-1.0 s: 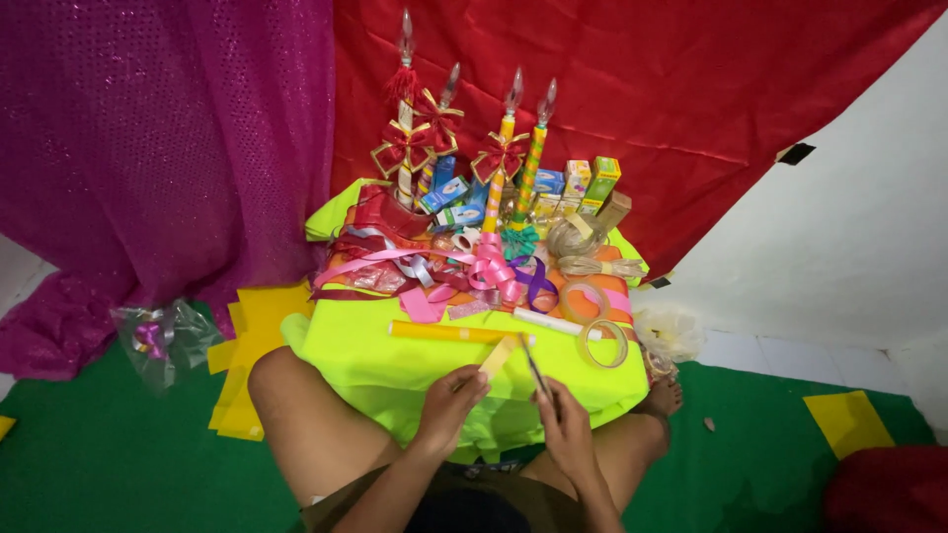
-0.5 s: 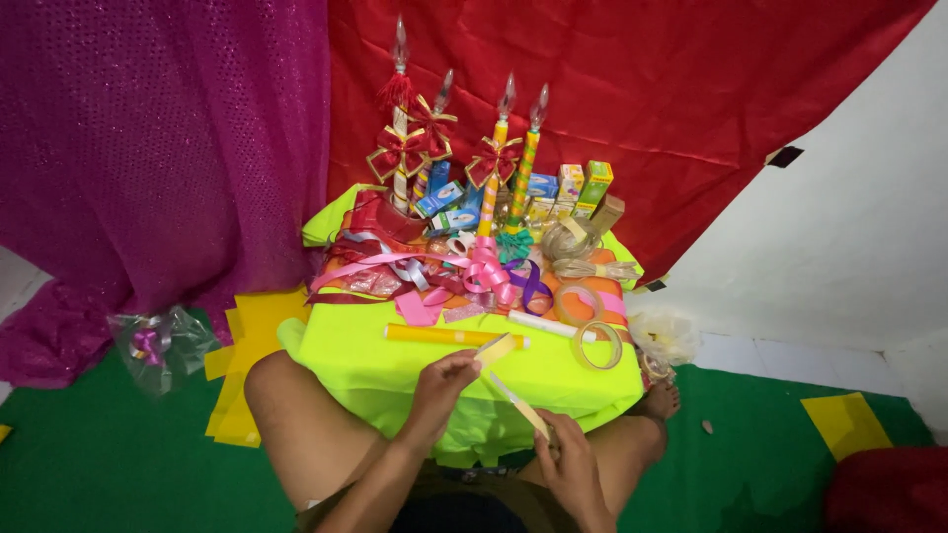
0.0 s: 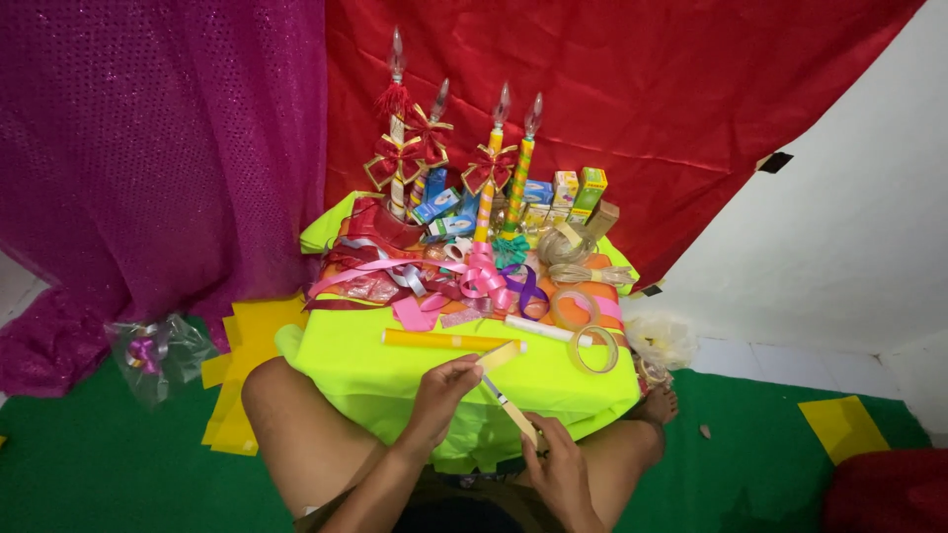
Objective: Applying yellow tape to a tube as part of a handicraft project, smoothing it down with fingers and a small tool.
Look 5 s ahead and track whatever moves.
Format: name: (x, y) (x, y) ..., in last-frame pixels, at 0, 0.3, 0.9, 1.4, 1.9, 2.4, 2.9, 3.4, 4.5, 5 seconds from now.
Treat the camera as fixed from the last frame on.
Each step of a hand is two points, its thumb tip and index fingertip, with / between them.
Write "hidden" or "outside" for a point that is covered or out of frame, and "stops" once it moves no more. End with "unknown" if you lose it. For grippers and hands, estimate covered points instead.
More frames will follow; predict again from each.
roll of pale yellow tape: (498, 357) (498, 358) (497, 360) (492, 363) (490, 361) (474, 359) (343, 316) (348, 326) stops
cream-handled craft knife: (515, 415) (515, 413) (515, 409) (516, 413) (521, 413) (555, 403) (560, 375) (553, 371) (544, 374) (544, 374)
left hand: (479, 371)/(485, 368) (480, 372)/(486, 368) (484, 382)/(488, 377) (481, 386)/(484, 384) (482, 386)/(484, 382) (468, 381)/(471, 378) (357, 346)/(360, 342) (368, 359)/(370, 356) (498, 428)/(500, 418) (428, 363)/(434, 357)
right hand: (524, 436)/(523, 415) (520, 434)/(521, 413) (520, 426)/(519, 407) (522, 430)/(520, 412) (526, 428)/(526, 410) (559, 423)/(562, 404) (563, 393)/(569, 377) (540, 382)/(546, 369) (530, 405)/(526, 413) (583, 340)/(585, 334)

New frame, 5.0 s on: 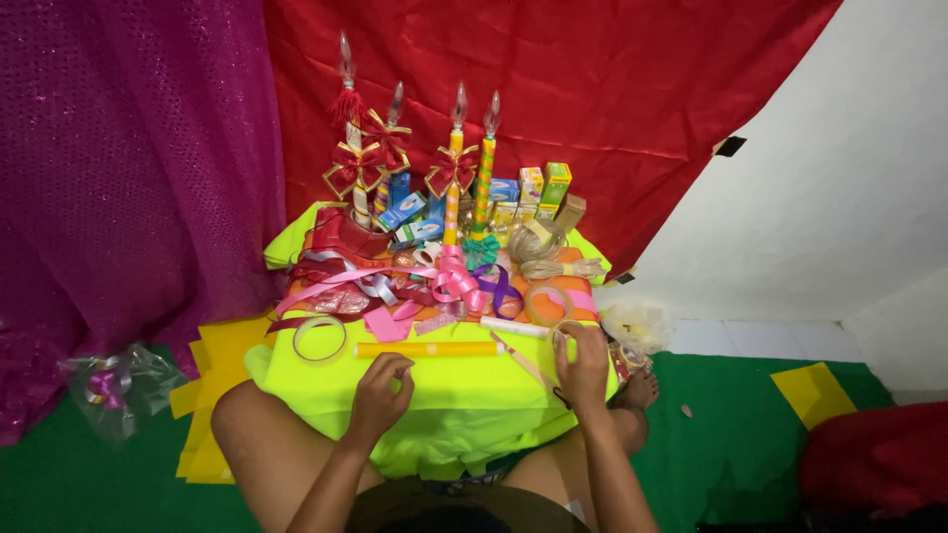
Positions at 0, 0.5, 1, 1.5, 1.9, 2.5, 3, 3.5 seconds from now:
purple ribbon: (499, 287) (499, 287) (499, 287) (499, 287) (499, 287) (499, 287) (494, 287) (509, 253)
right hand: (560, 334)/(563, 328) (533, 333)/(529, 316) (523, 347)/(527, 317) (440, 379)/(444, 345) (454, 326)/(450, 301) (434, 272)/(423, 264) (505, 273)/(499, 273) (527, 234)/(525, 210)

